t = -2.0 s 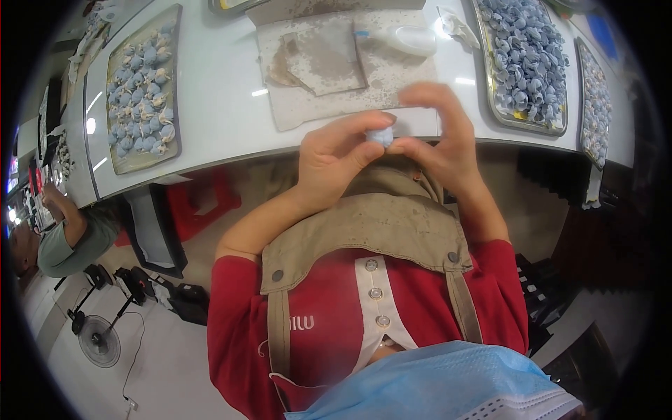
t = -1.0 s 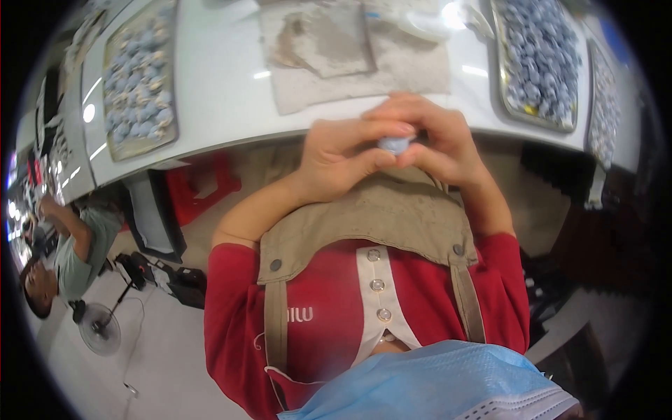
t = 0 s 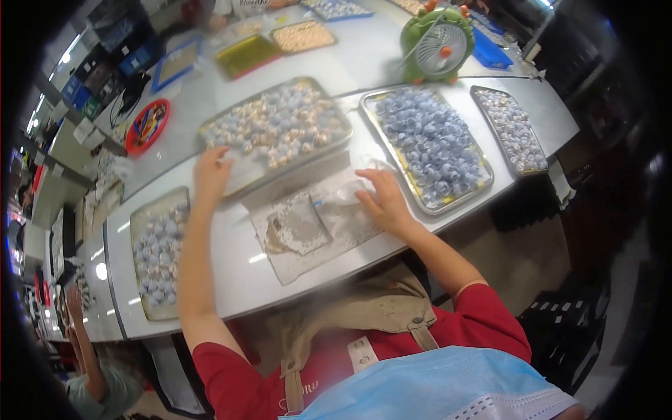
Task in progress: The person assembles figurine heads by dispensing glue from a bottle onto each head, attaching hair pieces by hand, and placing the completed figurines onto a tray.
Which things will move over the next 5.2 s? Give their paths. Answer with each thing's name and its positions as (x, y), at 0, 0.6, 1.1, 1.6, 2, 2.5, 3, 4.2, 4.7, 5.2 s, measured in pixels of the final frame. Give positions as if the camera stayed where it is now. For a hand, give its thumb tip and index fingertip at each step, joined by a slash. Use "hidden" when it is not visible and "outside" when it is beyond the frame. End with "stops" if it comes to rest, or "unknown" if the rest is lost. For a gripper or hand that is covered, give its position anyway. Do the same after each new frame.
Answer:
glue bottle with blue nozzle: (350, 193) (349, 202) (382, 218) (392, 250) (384, 249) (389, 246) (370, 222) (349, 209) stops
blue-haired figurine head: hidden (255, 166) (338, 255) (342, 266) (339, 265) (338, 263) (329, 264) (329, 261) (330, 260) (338, 254)
left hand: (229, 160)/(224, 150) (254, 173)/(253, 159) (342, 262)/(336, 242) (347, 274)/(338, 254) (345, 272)/(337, 251) (344, 270)/(334, 253) (329, 269)/(323, 253) (333, 267)/(325, 251) (333, 266)/(326, 250) (342, 258)/(336, 240)
right hand: (362, 190)/(362, 173) (354, 211)/(352, 188) (389, 216)/(388, 205) (390, 259)/(397, 235) (381, 257)/(388, 237) (386, 254)/(392, 233) (370, 226)/(376, 215) (406, 144)/(404, 139) (407, 143)/(410, 137) (382, 218)/(379, 195)

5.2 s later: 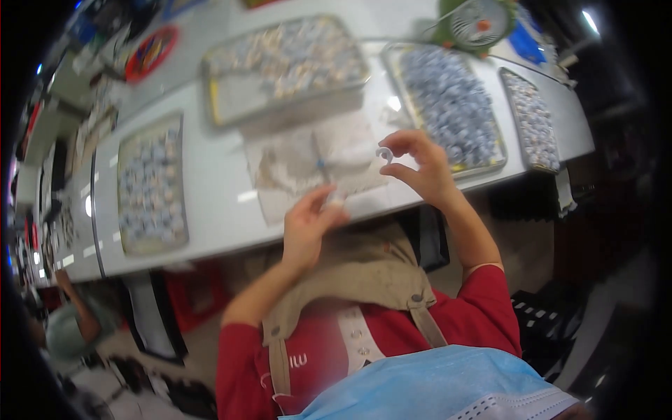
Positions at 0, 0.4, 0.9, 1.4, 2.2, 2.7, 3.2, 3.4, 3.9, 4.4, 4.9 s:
blue-haired figurine head: (333, 203) (339, 200) (339, 201) (345, 214) (349, 224) (341, 220) (348, 214) (268, 209) hidden hidden hidden
blue hair piece: (385, 155) (343, 203) (339, 203) (345, 216) (349, 226) (342, 221) (349, 214) (269, 209) hidden hidden hidden
blue-haired figurine head: hidden hidden hidden hidden hidden hidden hidden hidden hidden (260, 68) (311, 206)
left hand: (336, 207)/(333, 187) (345, 214)/(342, 186) (341, 212)/(340, 187) (342, 221)/(344, 197) (348, 235)/(356, 216) (347, 232)/(346, 204) (354, 224)/(352, 206) (277, 213)/(264, 197) (186, 140)/(182, 132) (263, 76)/(267, 67) (304, 209)/(301, 184)
right hand: (387, 171)/(389, 146) (358, 210)/(346, 195) (354, 212)/(349, 202) (351, 228)/(339, 178) (352, 236)/(338, 208) (350, 222)/(332, 199) (353, 217)/(337, 197) (361, 201)/(348, 180) (385, 156)/(381, 149) (383, 153)/(381, 142) (363, 173)/(366, 154)

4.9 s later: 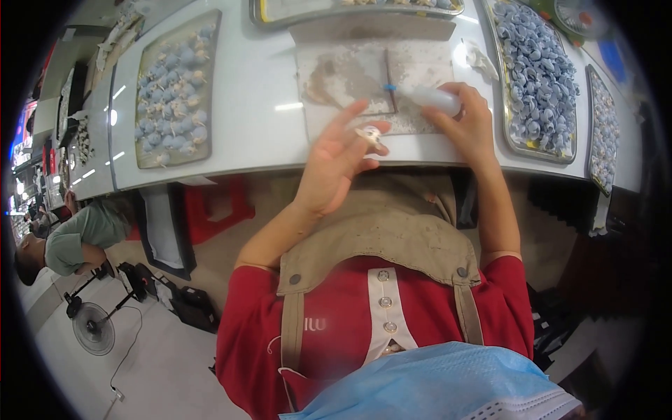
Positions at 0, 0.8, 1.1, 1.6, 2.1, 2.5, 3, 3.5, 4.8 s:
glue bottle with blue nozzle: (433, 99) (469, 166) (463, 165) (471, 165) (468, 156) (434, 91) (435, 77) stops
blue-haired figurine head: (369, 135) (392, 153) (392, 154) (389, 152) (385, 149) (382, 159) (398, 157) (405, 133) (403, 146)
blue hair piece: hidden hidden hidden hidden hidden hidden hidden (483, 107) (404, 148)
left hand: (360, 138)/(361, 105) (396, 169)/(395, 138) (394, 171)/(394, 139) (393, 164)/(392, 137) (387, 160)/(387, 133) (369, 169)/(389, 138) (388, 163)/(404, 142) (405, 148)/(406, 119) (407, 156)/(409, 135)
right hand: (433, 112)/(441, 91) (459, 171)/(481, 151) (450, 169)/(473, 151) (462, 168)/(481, 149) (454, 161)/(474, 146) (441, 90)/(448, 85) (533, 63)/(539, 60) (507, 113)/(490, 103) (416, 155)/(420, 145)

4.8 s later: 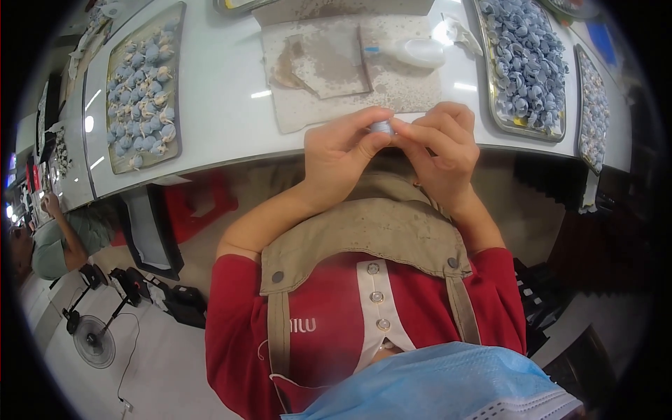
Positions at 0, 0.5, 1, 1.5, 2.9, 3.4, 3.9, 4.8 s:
glue bottle with blue nozzle: (415, 52) (415, 52) (415, 52) (415, 52) (415, 52) (421, 57) (453, 124) (445, 143)
blue-haired figurine head: (381, 127) (394, 148) (396, 161) (390, 151) hidden hidden hidden hidden
blue hair piece: (382, 129) (394, 150) (396, 163) (390, 154) hidden hidden hidden hidden
blue-haired figurine head: hidden hidden hidden hidden hidden (307, 61) (363, 130) (361, 134)
left hand: (386, 138)/(387, 115) (390, 166)/(400, 131) (397, 174)/(405, 148) (388, 164)/(403, 139) outside (291, 60)/(305, 41) (367, 143)/(365, 117) (370, 148)/(365, 118)
right hand: (396, 136)/(400, 126) (398, 165)/(383, 113) (400, 177)/(387, 137) (388, 174)/(381, 129) (437, 78)/(437, 69) (427, 63)/(435, 41) (457, 128)/(464, 109) (431, 147)/(454, 128)

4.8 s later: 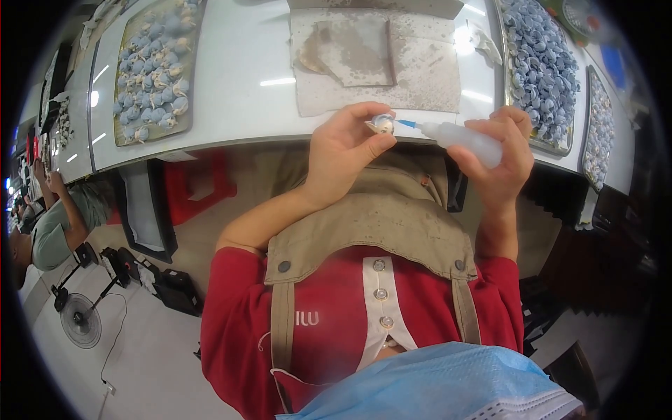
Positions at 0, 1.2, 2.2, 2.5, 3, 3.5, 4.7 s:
glue bottle with blue nozzle: (466, 141) (435, 69) (428, 53) stops
blue-haired figurine head: (382, 124) (382, 130) (395, 132) (406, 118) (410, 121) (405, 127) (422, 152)
blue hair piece: hidden hidden (482, 66) (472, 84) (416, 125) (405, 129) (421, 154)
left hand: (390, 139)/(387, 109) (362, 135)/(388, 113) (388, 138)/(398, 116) (404, 126)/(411, 103) (415, 139)/(417, 106) (408, 141)/(410, 115) (416, 166)/(429, 143)
right hand: (450, 144)/(475, 128) (443, 67)/(449, 62) (488, 71)/(493, 67) (470, 98)/(466, 77) (427, 136)/(428, 120) (423, 142)/(426, 132) (418, 171)/(416, 132)

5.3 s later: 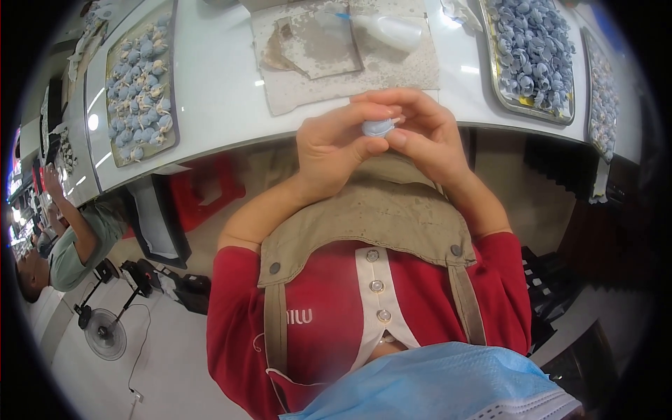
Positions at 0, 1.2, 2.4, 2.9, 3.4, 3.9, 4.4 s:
glue bottle with blue nozzle: (392, 31) (387, 36) (454, 126) (447, 122) (444, 118) (410, 48) (407, 31)
left hand: (385, 143)/(389, 112) outside (368, 133)/(364, 103) (367, 133)/(361, 101) (363, 128)/(358, 101) (355, 130)/(356, 102) (370, 122)/(372, 95)
right hand: (390, 135)/(373, 100) (417, 45)/(422, 23) (446, 132)/(466, 112) (436, 126)/(456, 105) (434, 121)/(454, 102) (416, 45)/(427, 38) (545, 85)/(553, 84)

